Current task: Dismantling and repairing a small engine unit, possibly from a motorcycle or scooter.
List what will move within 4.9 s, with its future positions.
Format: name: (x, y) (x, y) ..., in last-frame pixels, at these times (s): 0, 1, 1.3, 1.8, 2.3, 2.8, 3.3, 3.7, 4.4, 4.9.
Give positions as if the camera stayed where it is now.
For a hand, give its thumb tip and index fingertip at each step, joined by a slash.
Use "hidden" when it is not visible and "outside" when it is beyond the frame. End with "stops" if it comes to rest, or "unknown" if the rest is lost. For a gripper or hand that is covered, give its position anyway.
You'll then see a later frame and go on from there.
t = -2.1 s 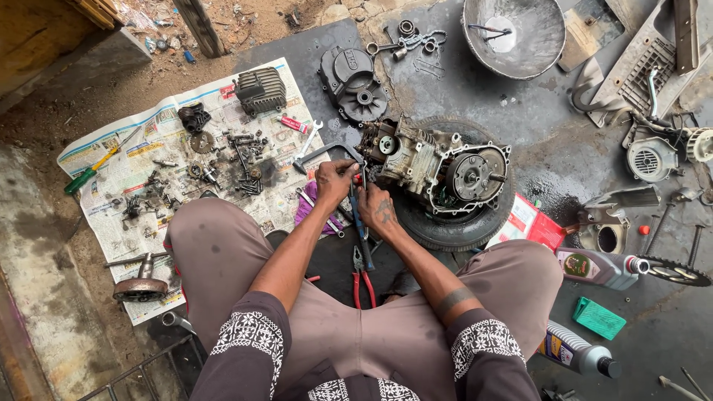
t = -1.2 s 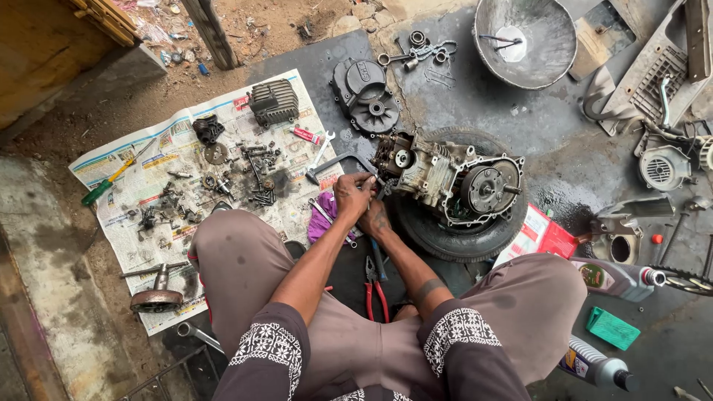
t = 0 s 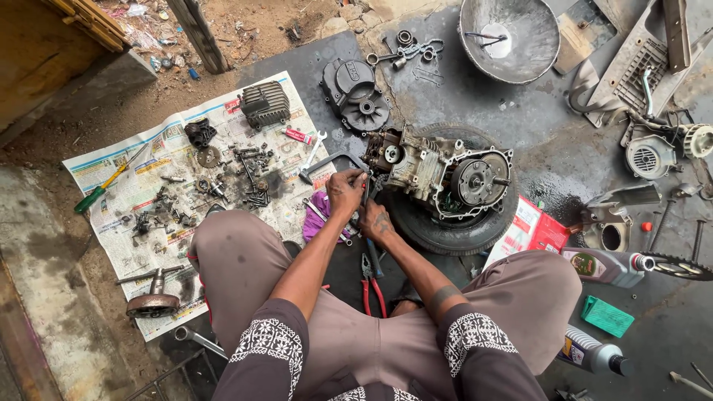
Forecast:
slim steel spanner: (369, 192) (369, 189) (370, 189) hidden hidden hidden (373, 207) (375, 204) hidden hidden
right hand: (359, 207)/(362, 205) (358, 210)/(364, 205) (358, 212)/(363, 201) (356, 218)/(360, 216) (346, 225)/(347, 217) (350, 225)/(347, 221) (373, 226)/(377, 233) (375, 209)/(374, 220) (358, 211)/(365, 208) (352, 215)/(357, 207)

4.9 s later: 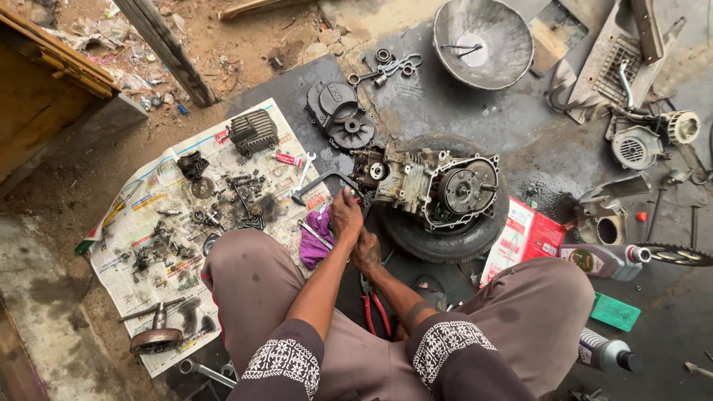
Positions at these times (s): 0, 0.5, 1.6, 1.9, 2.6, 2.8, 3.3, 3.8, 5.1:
slim steel spanner: hidden (382, 238) (411, 168) (412, 169) (364, 213) (369, 215) (372, 216) (369, 209) (367, 215)
left hand: (347, 187)/(351, 197) (353, 184)/(345, 187) (367, 195)/(358, 194) (367, 196)/(360, 196) (354, 189)/(359, 194) (360, 192)/(361, 193) (367, 195)/(365, 192) (375, 169)/(342, 160) (382, 160)/(361, 183)
right hand: (347, 235)/(352, 226) (393, 256)/(400, 252) (418, 185)/(421, 185) (418, 186)/(420, 183) (366, 230)/(363, 226) (367, 228)/(367, 224) (368, 227)/(364, 230) (372, 228)/(368, 240) (358, 235)/(370, 247)

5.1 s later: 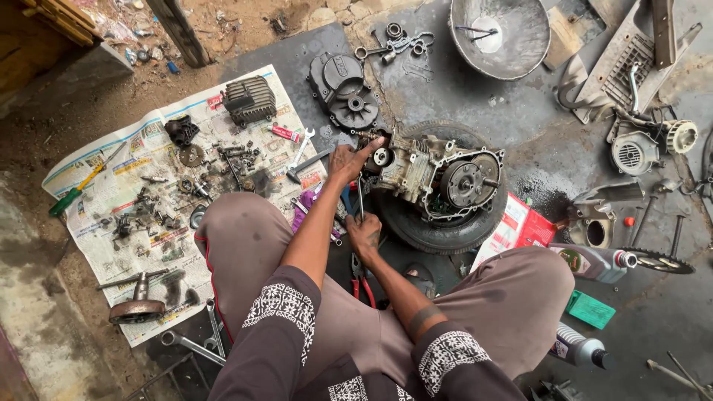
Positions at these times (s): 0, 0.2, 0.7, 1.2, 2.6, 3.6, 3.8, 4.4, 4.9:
slim steel spanner: (360, 197) (352, 205) (413, 149) (410, 150) (342, 199) hidden hidden hidden hidden
black Allen key: hidden (361, 175) (355, 172) (355, 172) hidden (277, 199) stops
left hand: (380, 143)/(356, 164) (359, 132)/(352, 162) (367, 173)/(359, 166) (367, 171)/(359, 166) (306, 177)/(298, 184) (380, 111)/(365, 131) (382, 116)/(359, 134) (376, 126)/(353, 148) (342, 131)/(353, 150)
right hand: (349, 217)/(361, 230) (346, 226)/(362, 233) (396, 178)/(435, 135) (394, 176)/(431, 137) (342, 219)/(351, 214) (494, 146)/(495, 156) (502, 142)/(489, 154) (495, 140)/(485, 149) (519, 164)/(505, 167)

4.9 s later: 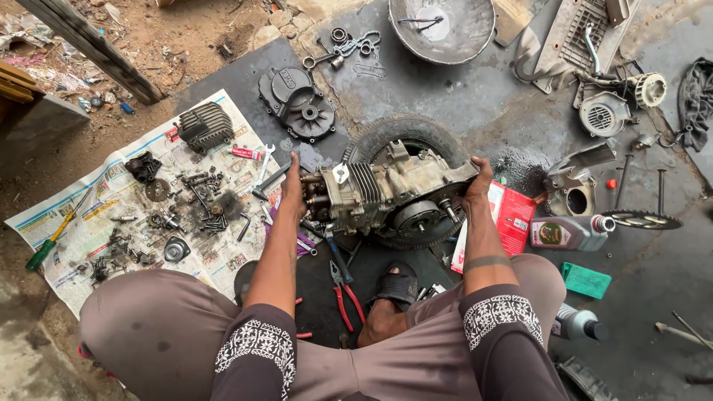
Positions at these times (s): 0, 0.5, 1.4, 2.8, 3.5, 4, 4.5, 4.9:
small engine block: (388, 194) (384, 193) (380, 181) (401, 176) stops
left hand: (290, 154)/(309, 168) (303, 159)/(313, 175) (289, 147)/(307, 163) (332, 225)/(327, 217) (334, 221)/(324, 213) (333, 221)/(330, 217) (330, 227)/(331, 226) (324, 229)/(328, 227)
right hand: (475, 157)/(464, 161) (474, 168)/(460, 166) (481, 161)/(462, 161) (499, 111)/(488, 123) (416, 179)/(418, 188) (393, 250)/(401, 240) (345, 182)/(353, 172) (252, 198)/(254, 197)

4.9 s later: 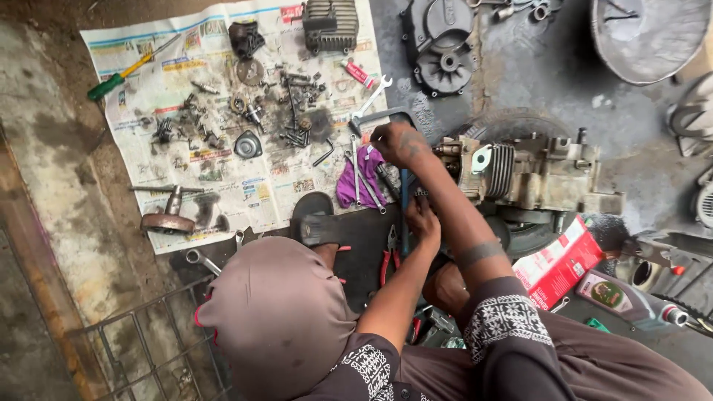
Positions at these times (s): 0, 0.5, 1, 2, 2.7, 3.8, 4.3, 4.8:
green and yellow screwdriver: (128, 71) (128, 71) (128, 71) (128, 71) (128, 71) (128, 71) (151, 123) (243, 123)
left hand: (418, 195)/(421, 193) (410, 191)/(407, 183) (397, 184)/(395, 177) (409, 186)/(408, 174) unknown
right hand: (375, 143)/(374, 140) (394, 164)/(399, 160) outside (440, 313)/(437, 311) (515, 265)/(516, 246) unknown

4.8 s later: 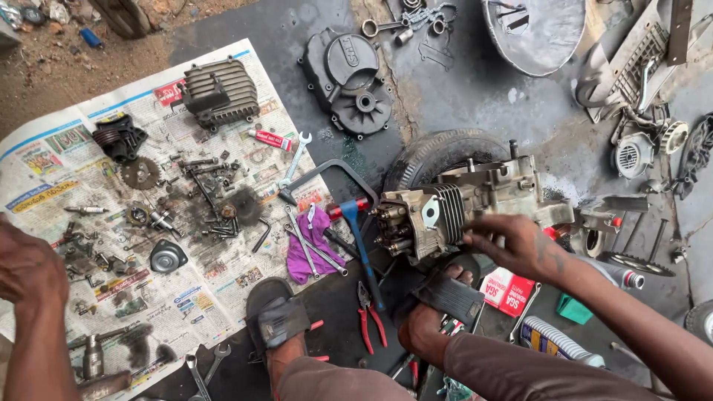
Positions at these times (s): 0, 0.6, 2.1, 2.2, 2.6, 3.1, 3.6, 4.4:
small engine block: (468, 212) (468, 212) (431, 212) (433, 216) (436, 219) (433, 205) (431, 207) (456, 204)
green and yellow screwdriver: (181, 177) (470, 128) (496, 219) (499, 230) (502, 230) (482, 244) (533, 165) (412, 127)
right hand: (466, 242)/(461, 229) (452, 111)/(437, 128) (477, 226)/(483, 213) (479, 238)/(485, 223) (484, 244)/(482, 222) (453, 240)/(470, 233) (522, 187)/(514, 168) (444, 140)/(432, 123)

